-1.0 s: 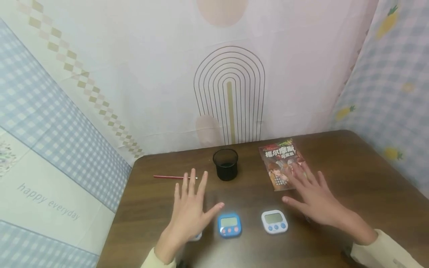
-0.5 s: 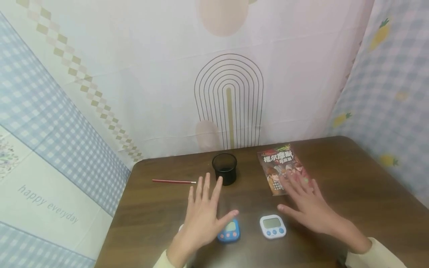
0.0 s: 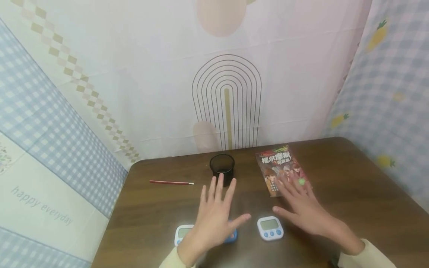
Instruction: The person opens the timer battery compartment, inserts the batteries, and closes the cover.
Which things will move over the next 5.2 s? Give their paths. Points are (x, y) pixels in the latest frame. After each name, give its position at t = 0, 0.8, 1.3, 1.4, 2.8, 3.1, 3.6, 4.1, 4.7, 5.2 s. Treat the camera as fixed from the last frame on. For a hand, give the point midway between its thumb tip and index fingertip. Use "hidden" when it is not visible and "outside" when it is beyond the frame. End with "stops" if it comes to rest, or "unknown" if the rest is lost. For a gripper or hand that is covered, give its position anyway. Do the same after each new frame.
white digital timer: (270, 229) (270, 229) (270, 229) (270, 229) (271, 228) (271, 225) (271, 218) (272, 214) (274, 212) (275, 210)
left hand: (244, 195) (264, 200) (268, 206) (268, 208) (267, 232) (267, 228) (269, 223) (272, 219) (274, 207) (274, 206)
right hand: (275, 191) (275, 194) (274, 208) (274, 211) (274, 229) (273, 226) (273, 216) stops

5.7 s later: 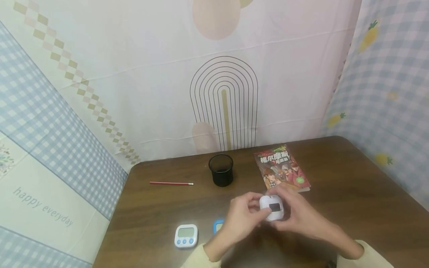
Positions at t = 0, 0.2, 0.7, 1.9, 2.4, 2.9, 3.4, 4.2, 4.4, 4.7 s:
white digital timer: (272, 208) (271, 209) (268, 204) (267, 203) (267, 204) (266, 202) (260, 197) stops
white battery cover: hidden hidden (270, 212) (269, 211) (270, 212) (270, 214) (273, 209) (272, 220) (272, 222) (273, 228)
left hand: (270, 205) (269, 204) (265, 200) (264, 197) (265, 199) (263, 197) (258, 192) stops
right hand: (269, 210) (269, 211) (269, 201) (267, 208) (268, 210) (268, 209) (271, 200) (272, 221) (272, 223) (274, 226)

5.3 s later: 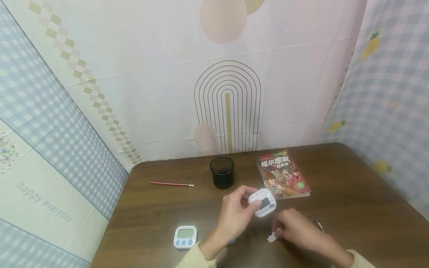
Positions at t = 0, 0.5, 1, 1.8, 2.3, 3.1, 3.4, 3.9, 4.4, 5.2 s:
right hand: (277, 233) (276, 236) (275, 236) (286, 219) (298, 212) (296, 222) (295, 223) (296, 222) (291, 220) (283, 214)

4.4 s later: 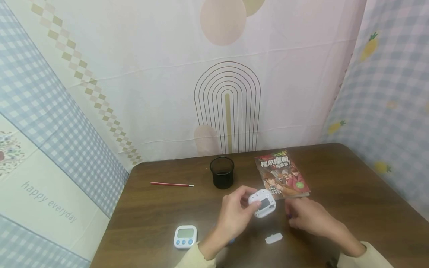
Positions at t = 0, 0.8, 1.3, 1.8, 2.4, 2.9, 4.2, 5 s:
black AAA battery: hidden hidden (278, 216) (276, 206) (270, 207) hidden hidden (271, 208)
right hand: (291, 220) (282, 214) (281, 209) (279, 205) (275, 204) (272, 217) (268, 215) (270, 204)

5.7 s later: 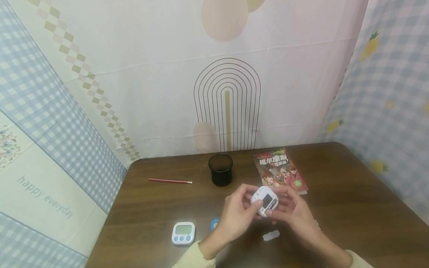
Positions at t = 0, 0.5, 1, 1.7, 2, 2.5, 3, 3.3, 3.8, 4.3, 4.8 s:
white battery cover: (271, 235) (271, 235) (270, 235) (271, 235) (271, 235) (271, 237) (270, 239) (270, 229) (269, 221) (270, 211) (271, 208)
right hand: (270, 202) (269, 202) (269, 229) (272, 236) (273, 237) (275, 237) (276, 240) (270, 232) (269, 223) (269, 210) (273, 209)

